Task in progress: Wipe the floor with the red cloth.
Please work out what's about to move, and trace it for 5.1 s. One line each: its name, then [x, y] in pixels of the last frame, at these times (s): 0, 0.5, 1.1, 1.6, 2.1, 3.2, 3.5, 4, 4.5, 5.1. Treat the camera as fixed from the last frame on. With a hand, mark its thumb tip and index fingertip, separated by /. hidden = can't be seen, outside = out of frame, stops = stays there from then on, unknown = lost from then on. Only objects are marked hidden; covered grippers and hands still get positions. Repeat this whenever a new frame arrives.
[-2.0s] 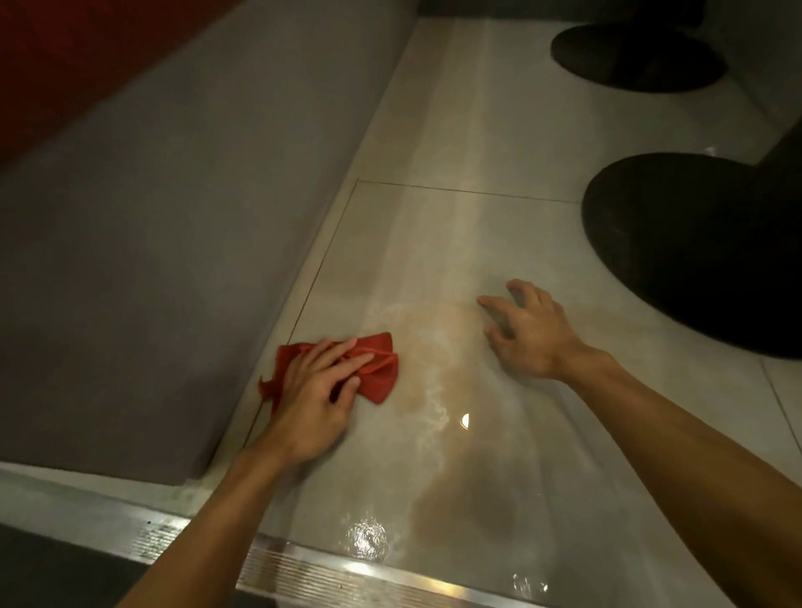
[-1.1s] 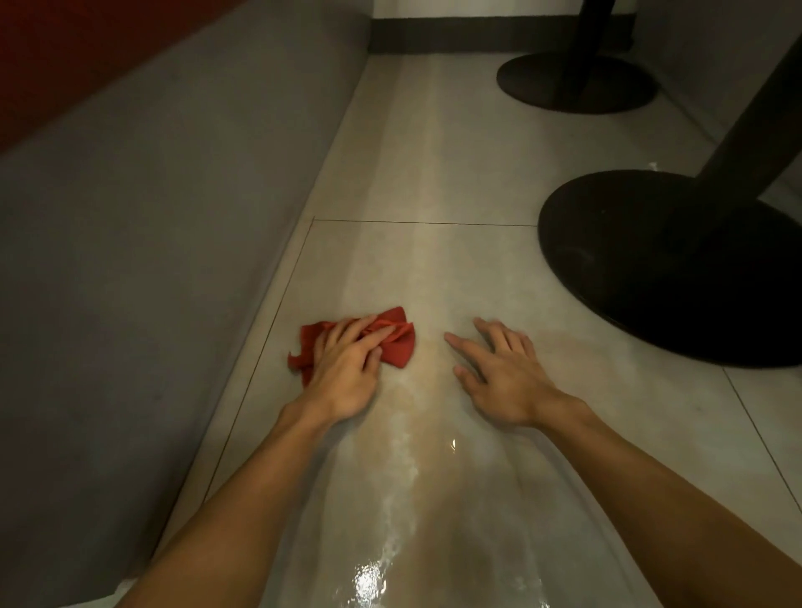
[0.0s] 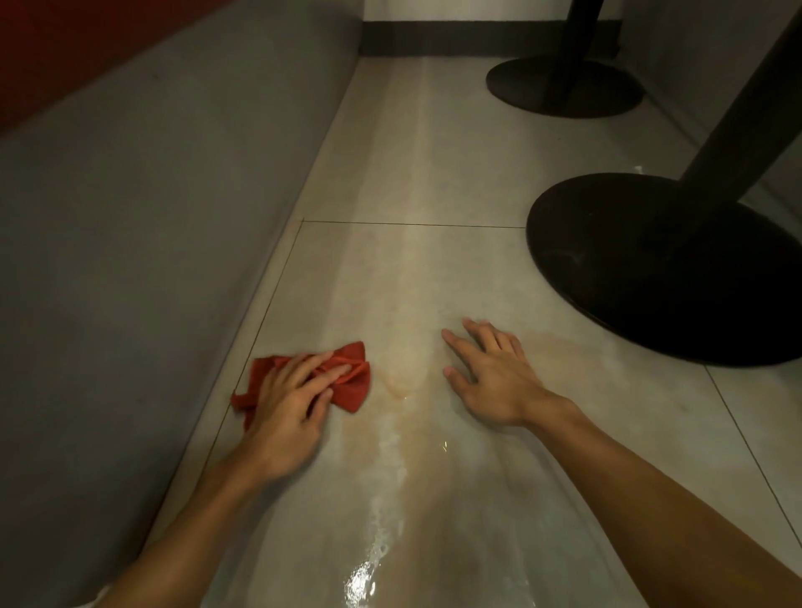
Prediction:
red cloth: [306, 380] [333, 361] [282, 479] [312, 433] [326, 489] [272, 511] [339, 598] [341, 489] [342, 463] [394, 560]
left hand: [329, 390]/[348, 366] [356, 366]/[369, 344] [310, 501]/[335, 461] [332, 446]/[357, 415] [346, 517]/[377, 487] [304, 531]/[325, 484] outside/[395, 585] [381, 513]/[392, 479] [375, 488]/[390, 457] [439, 597]/[448, 553]
right hand: [447, 366]/[446, 327] [447, 365]/[445, 327] [447, 365]/[445, 327] [448, 365]/[446, 327] [448, 366]/[447, 328] [449, 367]/[446, 328] [449, 371]/[446, 332] [501, 439]/[494, 392] stops

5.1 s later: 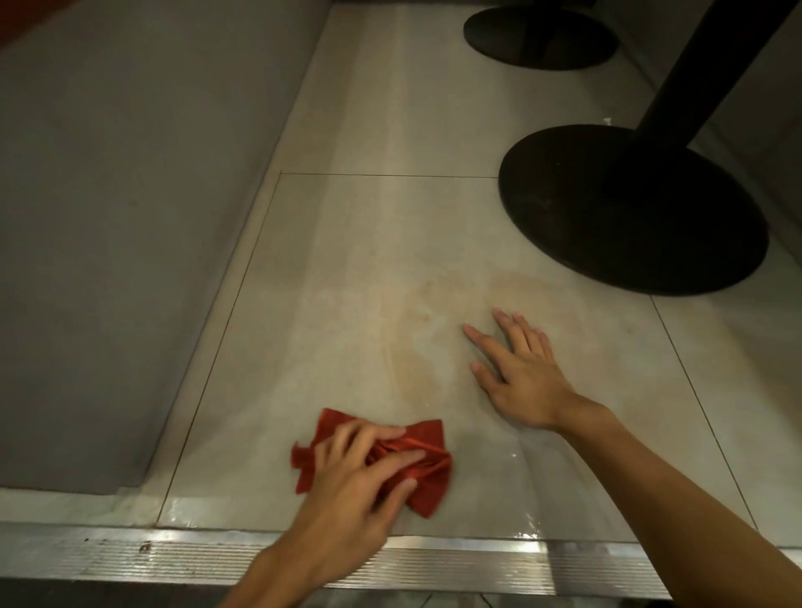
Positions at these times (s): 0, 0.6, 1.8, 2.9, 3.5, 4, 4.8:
red cloth: [376, 459] [333, 448] [360, 343] [372, 279] [349, 346] [357, 355] [344, 475]
left hand: [415, 484]/[423, 451] [362, 479]/[379, 450] [378, 358]/[397, 347] [390, 286]/[404, 275] [369, 363]/[388, 351] [379, 368]/[399, 348] [376, 503]/[396, 466]

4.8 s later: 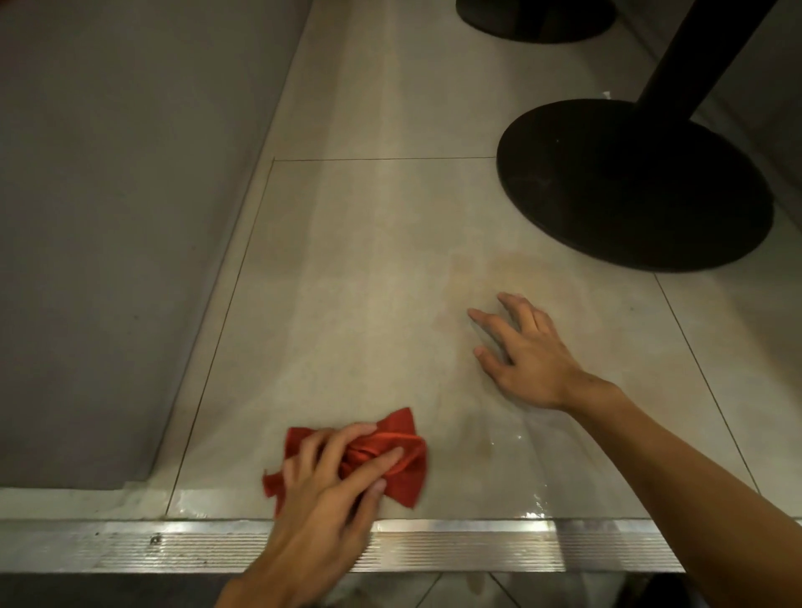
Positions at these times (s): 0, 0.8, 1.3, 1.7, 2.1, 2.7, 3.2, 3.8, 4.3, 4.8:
red cloth: [351, 459] [326, 472] [438, 439] [362, 362] [401, 463] [408, 270] [416, 283] [468, 256] [523, 205] [574, 184]
left hand: [383, 485]/[402, 448] [341, 505]/[374, 488] [455, 468]/[484, 451] [387, 379]/[405, 359] [418, 498]/[448, 481] [432, 279]/[444, 263] [443, 290]/[450, 275] [497, 259]/[503, 242] [539, 168]/[542, 153] [416, 258]/[415, 236]
right hand: [478, 347]/[472, 307] [477, 348]/[472, 308] [479, 347]/[472, 308] [481, 343]/[471, 307] [485, 344]/[472, 309] [490, 341]/[479, 306] [528, 327]/[532, 285] [541, 315]/[541, 279] [557, 171]/[528, 197] [569, 147]/[564, 141]

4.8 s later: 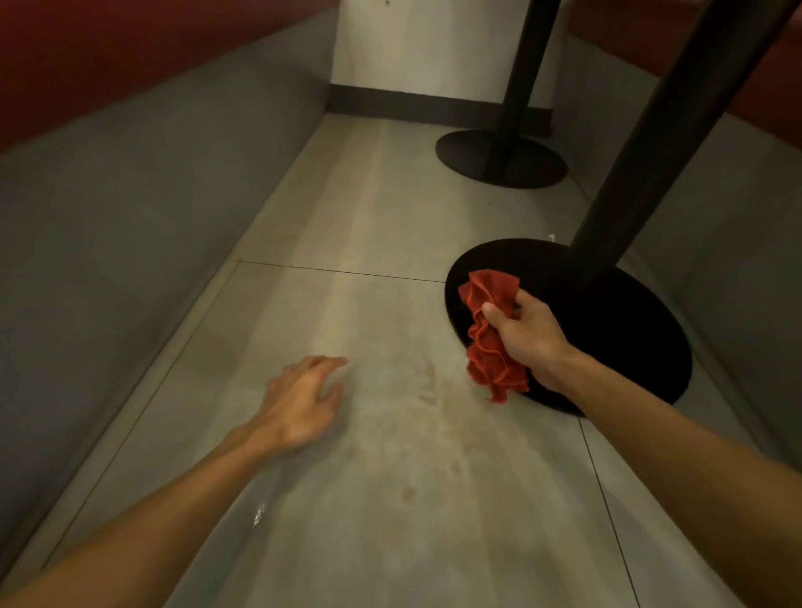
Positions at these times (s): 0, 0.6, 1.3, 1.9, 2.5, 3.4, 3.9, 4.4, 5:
red cloth: [493, 333] [412, 361] [379, 406] [391, 389] [390, 414] [346, 553] [402, 450] [441, 391] [382, 509]
left hand: [342, 383]/[348, 358] [315, 401]/[314, 368] stops
right hand: [487, 302]/[486, 294] [384, 370]/[377, 348] [352, 432]/[337, 403] [361, 410]/[350, 383] [369, 443]/[351, 418] outside/[301, 573] [385, 483]/[367, 453] [408, 401]/[402, 380] [362, 553]/[342, 512]

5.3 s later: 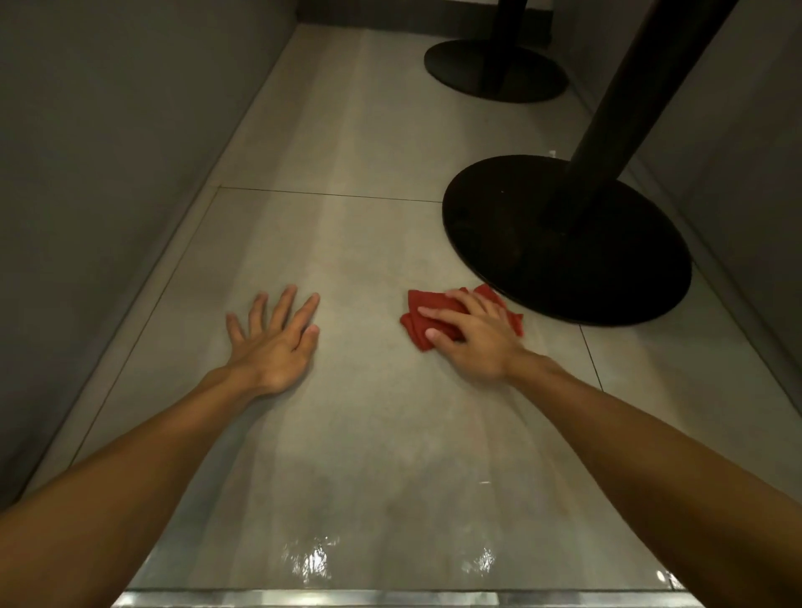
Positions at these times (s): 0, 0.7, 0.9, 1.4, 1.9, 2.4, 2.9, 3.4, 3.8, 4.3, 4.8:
red cloth: [459, 317] [418, 441] [450, 351] [469, 322] [454, 297] [392, 407] [413, 374] [387, 413] [354, 447] [410, 434] [408, 322]
left hand: [314, 325]/[314, 294] [316, 325]/[315, 295] [314, 325]/[314, 295] [313, 326]/[314, 296] [314, 327]/[314, 296] [315, 325]/[315, 294] [331, 330]/[331, 300] [405, 408]/[399, 362] [382, 467]/[381, 401] [421, 455]/[442, 398] [428, 326]/[422, 289]
right hand: [430, 330]/[421, 309] [405, 485]/[379, 451] [428, 373]/[414, 346] [432, 328]/[438, 299] [420, 299]/[424, 274] [368, 441]/[353, 418] [415, 403]/[414, 352] [468, 372]/[456, 353] [472, 374]/[462, 350] [498, 372]/[482, 352] [560, 326]/[550, 297]

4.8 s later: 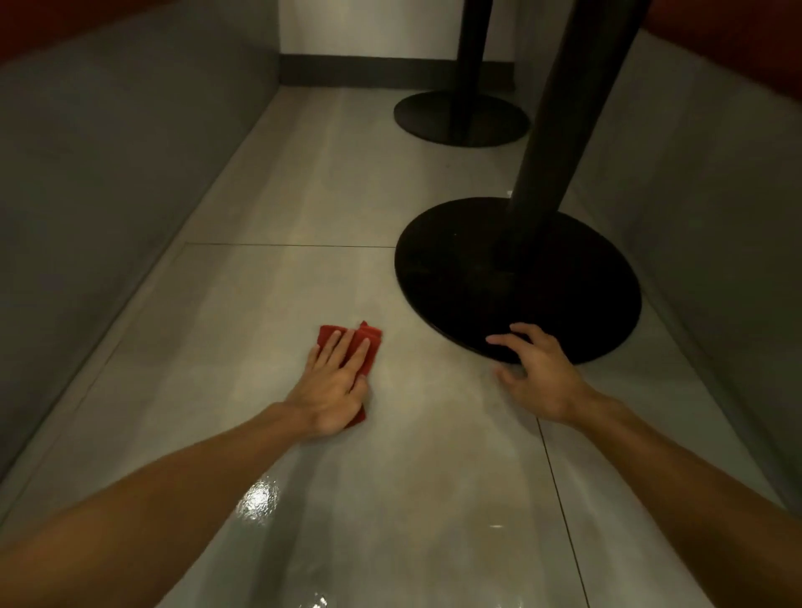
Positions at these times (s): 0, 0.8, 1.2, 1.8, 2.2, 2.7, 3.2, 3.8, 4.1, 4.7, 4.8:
red cloth: [347, 369] [418, 362] [410, 348] [418, 357] [396, 374] [415, 374] [410, 380] [409, 385] [424, 397] [382, 460] [373, 446]
left hand: [364, 373]/[365, 335] [435, 369]/[442, 341] [430, 350]/[431, 320] [437, 360]/[441, 330] [413, 379]/[424, 348] [431, 380]/[441, 348] [425, 388]/[439, 357] [423, 392]/[437, 358] [442, 410]/[451, 370] [393, 472]/[408, 427] [386, 456]/[393, 411]
right hand: [496, 368]/[489, 339] [510, 352]/[496, 327] [507, 352]/[495, 327] [504, 355]/[494, 329] [504, 356]/[494, 330] [503, 356]/[494, 329] [499, 363]/[494, 329] stops

